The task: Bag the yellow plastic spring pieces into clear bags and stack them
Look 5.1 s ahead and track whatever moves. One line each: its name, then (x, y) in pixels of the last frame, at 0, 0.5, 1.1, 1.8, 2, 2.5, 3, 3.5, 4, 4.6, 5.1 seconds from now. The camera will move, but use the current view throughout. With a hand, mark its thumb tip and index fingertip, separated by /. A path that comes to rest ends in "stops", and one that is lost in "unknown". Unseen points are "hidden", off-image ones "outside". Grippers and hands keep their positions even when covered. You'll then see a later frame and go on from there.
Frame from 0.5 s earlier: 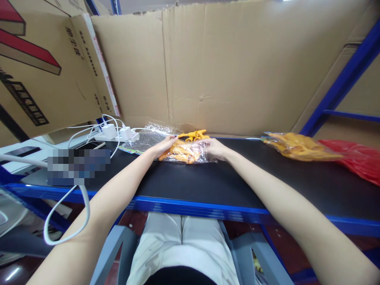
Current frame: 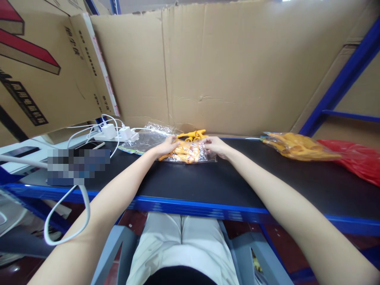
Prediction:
clear plastic bag with colorful header: (187, 151) (186, 152) (186, 153) (188, 155) (189, 155) (191, 155) (193, 155) (192, 161) (187, 171) (184, 163) (193, 162)
right hand: (202, 148)/(200, 146) (197, 148)/(198, 150) (197, 152)/(198, 154) (218, 151)/(219, 153) (217, 154)/(221, 158) (215, 150)/(219, 151) (213, 135)/(213, 136) (209, 133)/(210, 135) (200, 137)/(202, 140) (204, 141)/(203, 142) (207, 143)/(206, 143)

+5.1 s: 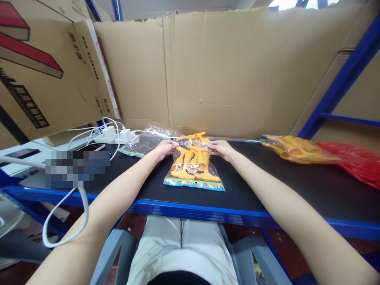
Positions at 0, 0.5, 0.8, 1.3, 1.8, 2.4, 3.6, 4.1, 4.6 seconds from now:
clear plastic bag with colorful header: (193, 165) (193, 166) (193, 167) (195, 166) (196, 165) (197, 163) (198, 163) (191, 167) (183, 167)
left hand: (178, 146)/(177, 145) (176, 147)/(177, 144) (178, 146)/(176, 145) (175, 147)/(176, 145) (173, 150)/(175, 149) (166, 142)/(172, 141) (184, 156)/(190, 152) (178, 152)/(185, 154) (183, 151)/(182, 154)
right hand: (207, 146)/(206, 145) (208, 148)/(206, 145) (208, 149)/(206, 147) (208, 149)/(208, 147) (211, 150)/(209, 149) (217, 151)/(213, 153) (206, 147)/(206, 145) (203, 153)/(205, 151) (199, 156)/(202, 160)

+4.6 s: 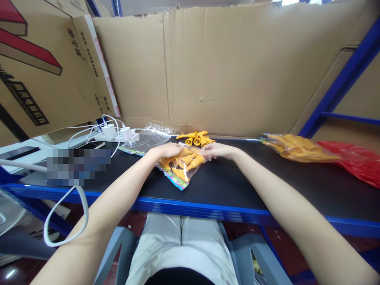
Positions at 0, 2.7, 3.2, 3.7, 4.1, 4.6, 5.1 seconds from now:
clear plastic bag with colorful header: (183, 165) hidden hidden hidden (301, 140) stops
clear plastic bag with colorful header: (146, 139) (146, 139) (146, 139) (146, 139) (146, 139) (146, 139) (158, 138)
left hand: (183, 149)/(182, 152) (181, 139)/(183, 136) (181, 140)/(184, 136) (179, 139)/(182, 135) (174, 144)/(172, 138) (177, 150)/(172, 147) (181, 152)/(178, 147)

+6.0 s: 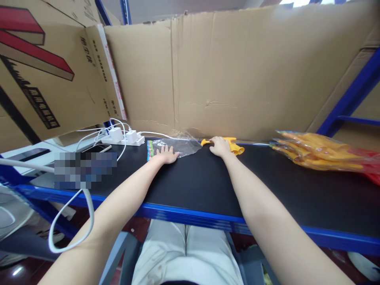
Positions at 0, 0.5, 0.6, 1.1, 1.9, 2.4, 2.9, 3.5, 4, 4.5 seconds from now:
clear plastic bag with colorful header: (174, 147) (178, 147) (178, 148) (179, 148) (176, 148) (171, 148) (169, 147) (170, 147) (180, 148) (187, 150)
yellow plastic spring piece: (210, 142) (218, 145) (218, 145) (218, 146) (207, 150) (203, 153) (200, 151) (200, 150) (201, 154) (192, 153)
yellow plastic spring piece: (236, 148) (248, 148) stops
left hand: (179, 152)/(172, 147) (181, 156)/(177, 149) (181, 156)/(178, 149) (178, 155)/(179, 149) (175, 154)/(177, 149) (185, 150)/(179, 153) (196, 155)/(186, 156) (193, 152)/(186, 153) (198, 152)/(196, 154) (167, 147)/(168, 145)
right hand: (213, 146)/(210, 141) (225, 151)/(217, 143) (225, 151)/(218, 143) (227, 149)/(224, 143) (214, 152)/(211, 147) (212, 159)/(209, 153) (205, 155)/(204, 148) (205, 154)/(204, 148) (200, 159)/(199, 155) (200, 161)/(202, 159)

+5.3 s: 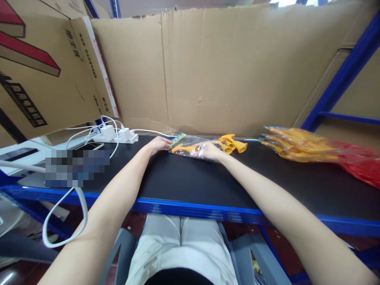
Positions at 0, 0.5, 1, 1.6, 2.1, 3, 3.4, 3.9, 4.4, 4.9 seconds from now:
clear plastic bag with colorful header: (189, 147) (193, 149) (194, 150) (194, 150) (193, 150) (175, 147) (172, 146) (180, 150) (189, 152) (190, 151)
yellow plastic spring piece: (185, 148) (183, 147) (183, 148) (181, 151) (181, 153) (166, 151) (165, 149) (172, 153) (180, 155) (181, 154)
yellow plastic spring piece: hidden hidden hidden hidden (220, 144) (216, 145) (205, 138) (193, 148) (187, 147) (187, 144)
left hand: (171, 147)/(174, 143) (171, 146)/(174, 144) (173, 147)/(175, 145) (173, 147)/(175, 145) (177, 147)/(177, 144) (163, 149)/(164, 146) (161, 147)/(163, 146) (166, 148)/(171, 146) (174, 147)/(178, 141) (179, 145)/(180, 141)

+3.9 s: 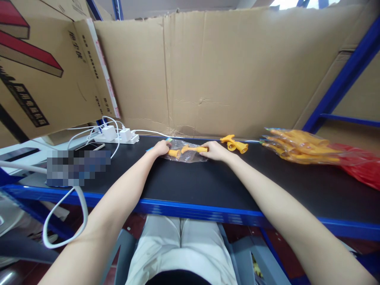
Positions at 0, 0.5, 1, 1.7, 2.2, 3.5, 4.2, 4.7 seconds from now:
clear plastic bag with colorful header: (180, 150) (190, 153) (190, 152) (190, 150) (181, 147) (176, 151) stops
yellow plastic spring piece: (173, 154) (180, 155) (181, 155) (182, 154) (171, 151) (167, 155) stops
yellow plastic spring piece: (194, 149) (187, 148) (187, 145) (185, 144) (177, 143) stops
yellow plastic spring piece: (229, 142) (229, 142) (229, 142) (229, 142) (227, 140) (220, 144) (216, 142) (210, 145)
left hand: (167, 149)/(172, 147) (175, 148)/(179, 142) (179, 146)/(181, 142) (175, 152)/(184, 147) (165, 150)/(171, 147) (174, 145)/(175, 143) stops
right hand: (201, 153)/(200, 151) (195, 154)/(195, 146) (197, 151)/(199, 145) (197, 153)/(195, 150) (225, 147)/(226, 143) (223, 150)/(216, 147) (212, 146)/(213, 143) (204, 150)/(202, 144)

